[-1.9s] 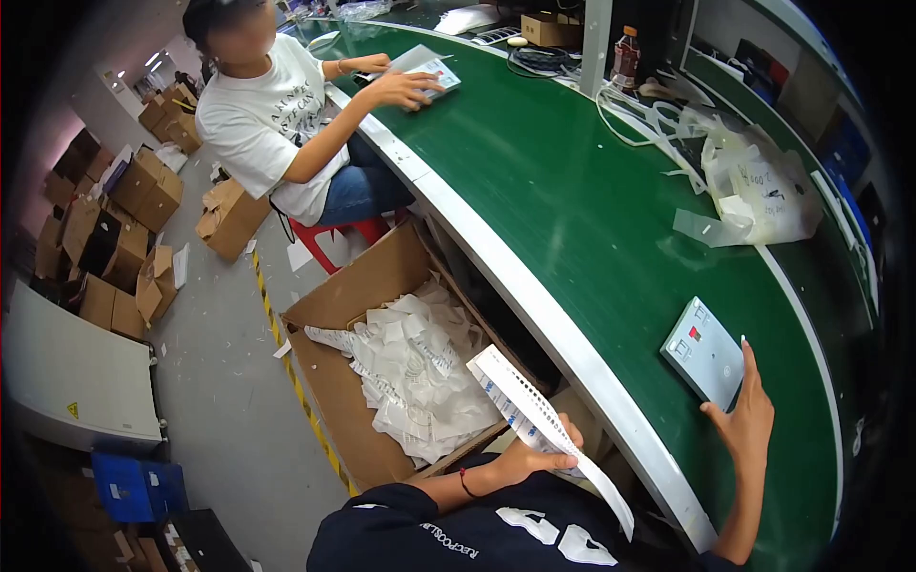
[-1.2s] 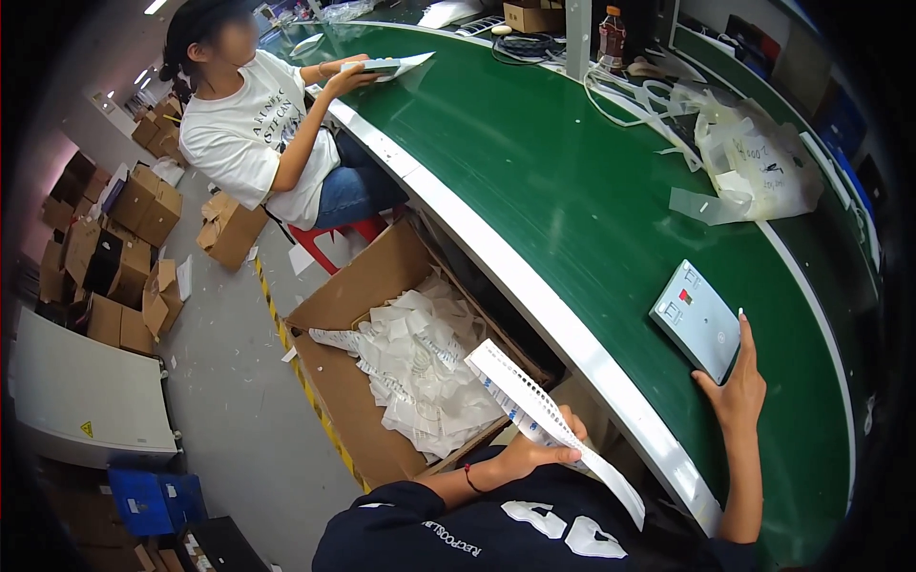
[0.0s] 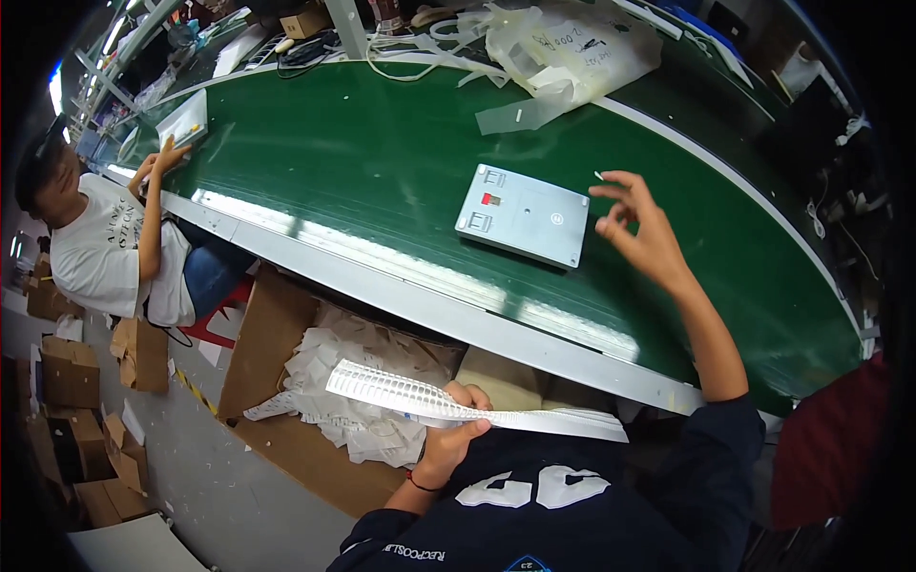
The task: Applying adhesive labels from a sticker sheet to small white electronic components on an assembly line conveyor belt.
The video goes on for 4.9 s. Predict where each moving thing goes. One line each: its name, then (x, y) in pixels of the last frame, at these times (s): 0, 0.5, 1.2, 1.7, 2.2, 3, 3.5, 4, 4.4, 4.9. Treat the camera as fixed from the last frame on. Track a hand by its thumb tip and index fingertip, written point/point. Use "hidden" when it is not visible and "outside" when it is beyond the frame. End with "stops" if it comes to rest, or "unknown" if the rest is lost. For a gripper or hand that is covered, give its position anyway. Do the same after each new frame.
white 3M sticker sheet: (465, 410) (465, 411) (467, 410) (468, 413) (474, 424) (491, 401) (504, 400) (517, 386) (510, 384) (508, 388)
left hand: (487, 424)/(462, 412) (488, 426)/(462, 414) (488, 424)/(463, 412) (489, 424)/(466, 413) (522, 444)/(498, 434) (539, 430)/(531, 410) (443, 423)/(432, 415) (403, 422)/(408, 419) (409, 425)/(409, 419) (412, 426)/(401, 415)
right hand: (600, 231)/(594, 191) (570, 240)/(572, 243) (547, 246)/(544, 239) (552, 258)/(533, 233) (535, 273)/(516, 233) (575, 437)/(553, 420) (584, 413)/(576, 407) (584, 393)/(586, 390) (584, 392)/(585, 390) (584, 401)/(586, 397)

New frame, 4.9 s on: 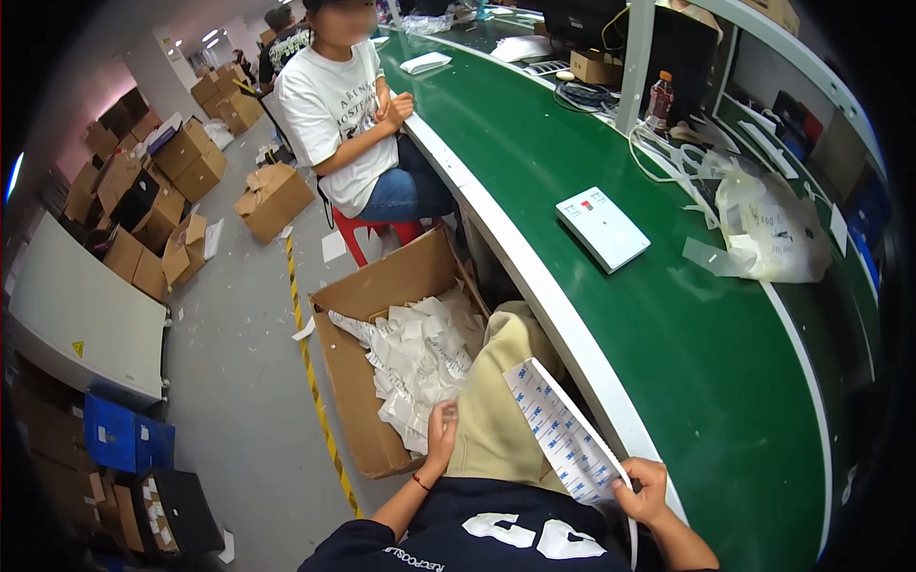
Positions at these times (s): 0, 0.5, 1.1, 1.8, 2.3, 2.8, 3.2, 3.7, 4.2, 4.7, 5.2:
white 3M sticker sheet: (570, 436) (557, 453) (559, 456) (545, 457) (538, 462) (539, 453) (539, 446) (543, 458) (534, 462) stops
left hand: (461, 418)/(459, 404) (594, 455)/(603, 440) (521, 490)/(524, 483) (573, 469)/(578, 460) (577, 469)/(585, 458) (577, 476)/(579, 469) (580, 471)/(576, 469) (526, 493)/(525, 489) (576, 471)/(577, 466) stops
right hand: (613, 483)/(615, 482) (602, 495)/(602, 486) (602, 503)/(603, 494) (601, 498)/(600, 490) (593, 502)/(594, 494) unknown

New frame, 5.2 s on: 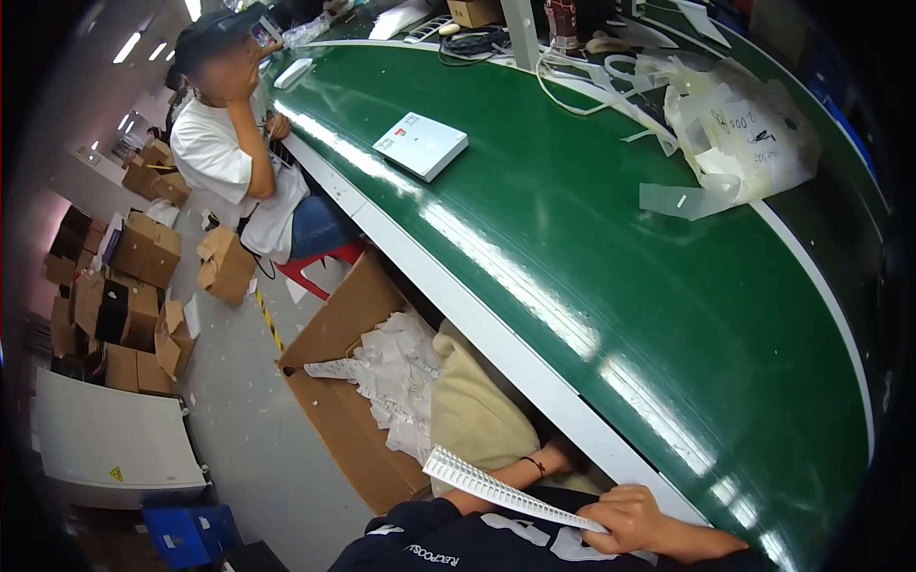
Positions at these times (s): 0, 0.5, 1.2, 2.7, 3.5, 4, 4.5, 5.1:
white 3M sticker sheet: (508, 495) (517, 492) (511, 501) outside (591, 570) outside (595, 540) (652, 462)
left hand: (584, 465)/(588, 450) (582, 461)/(594, 437) (554, 524)/(578, 512) outside outside/(622, 548) outside/(642, 556) (632, 564)/(666, 561) (604, 521)/(627, 445)
right hand: (588, 525)/(584, 518) (581, 517)/(579, 509) (579, 513)/(572, 504) (578, 565)/(569, 560) (569, 559)/(564, 557) (560, 556)/(551, 542) (529, 529)/(516, 518) (617, 520)/(612, 510)

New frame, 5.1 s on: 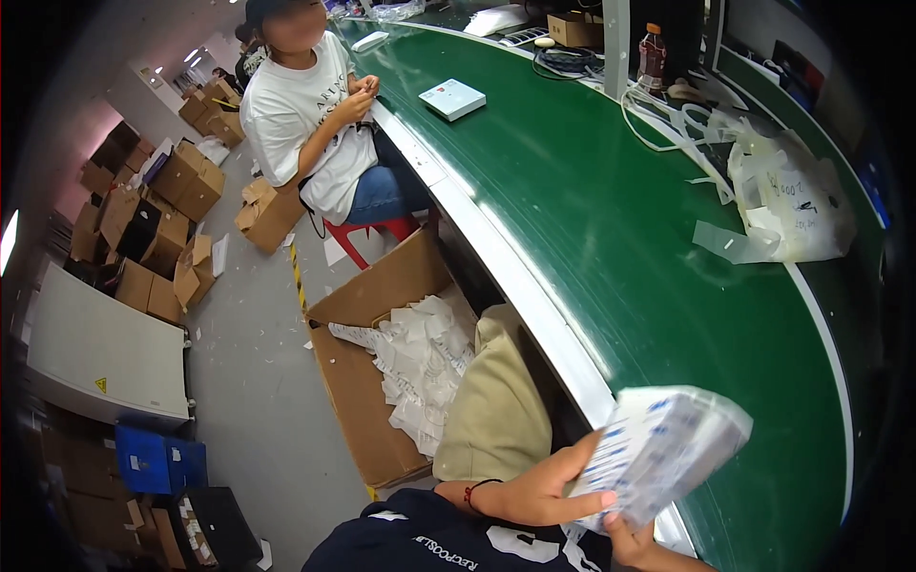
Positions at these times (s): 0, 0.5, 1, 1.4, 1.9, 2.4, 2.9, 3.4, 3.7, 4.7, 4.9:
white 3M sticker sheet: (651, 460) (623, 486) (617, 434) (561, 512) (563, 493) (554, 507) (474, 492) (509, 455) (528, 560) (499, 525) (500, 525)
left hand: (602, 502)/(635, 428) (605, 466)/(630, 447) (602, 430)/(622, 405) (574, 485)/(619, 445) (556, 475)/(608, 430) (529, 488)/(559, 464) (482, 462)/(494, 456) (531, 522)/(575, 491) (564, 560)/(602, 526) (567, 519)/(582, 498) (567, 518)/(583, 498)
right hand: (603, 521)/(600, 509) (616, 502)/(618, 473) (604, 501)/(599, 472) (588, 523)/(585, 486) (593, 514)/(587, 481) (585, 533)/(577, 490) (567, 535)/(550, 504) (584, 512)/(581, 501) (588, 514)/(589, 510) (569, 529)/(582, 500) (567, 527)/(584, 503)

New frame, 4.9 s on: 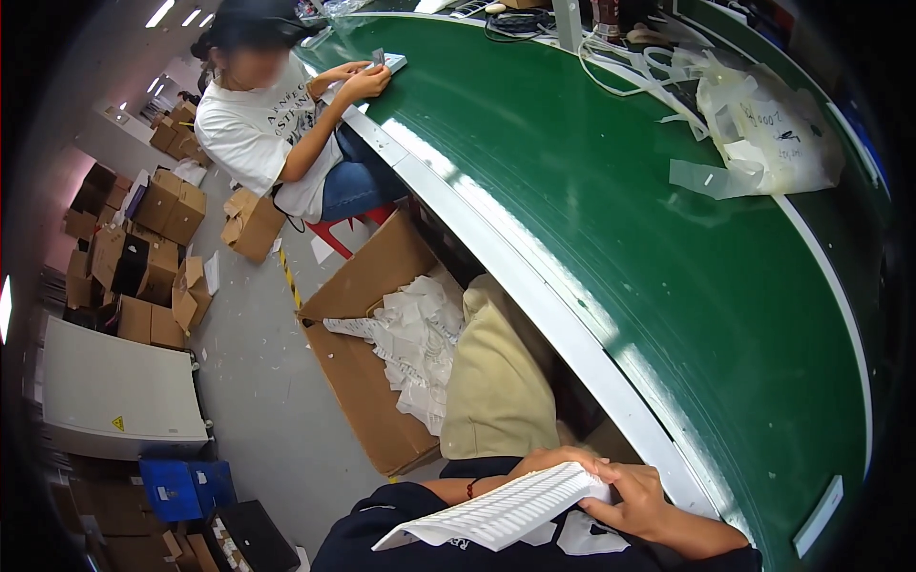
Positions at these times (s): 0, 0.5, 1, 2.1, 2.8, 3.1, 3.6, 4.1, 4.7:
white 3M sticker sheet: (508, 508) (521, 409) (502, 454) (569, 424) (531, 490) (522, 467) (537, 432) (542, 418) (551, 413)
left hand: (576, 494)/(592, 471) (570, 463)/(583, 440) (582, 503)/(588, 469) (594, 457)/(602, 423) (600, 510)/(596, 476) (602, 503)/(599, 472) (600, 494)/(602, 462) (605, 488)/(605, 456) (606, 478)/(606, 448)
right hand: (580, 502)/(595, 475) (589, 493)/(607, 486) (590, 493)/(607, 490) (605, 492)/(621, 489) (598, 497)/(611, 479) (597, 498)/(615, 480) (599, 494)/(621, 479) (607, 486)/(626, 476) (606, 496)/(625, 478)

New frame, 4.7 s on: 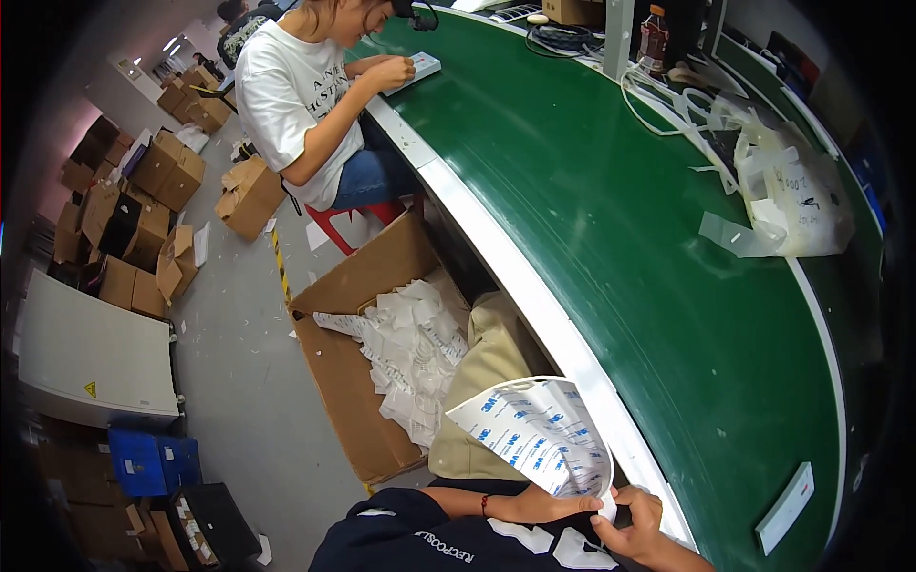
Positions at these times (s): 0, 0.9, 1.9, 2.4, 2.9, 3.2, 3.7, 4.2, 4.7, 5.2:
white 3M sticker sheet: (547, 436) (563, 414) (540, 421) (529, 424) (516, 440) (512, 440) (515, 453) (520, 408) (508, 437) (516, 442)
small white adhesive label: hidden hidden hidden hidden hidden hidden hidden hidden (797, 432) (793, 413)
right hand: (593, 520)/(613, 505) (634, 503)/(638, 486) (777, 506)/(790, 481) (643, 530)/(657, 507) (566, 527)/(580, 522) (573, 517)/(585, 512) (586, 507)/(594, 507) (688, 524)/(692, 532) (794, 458)/(802, 436) (792, 446)/(794, 420)

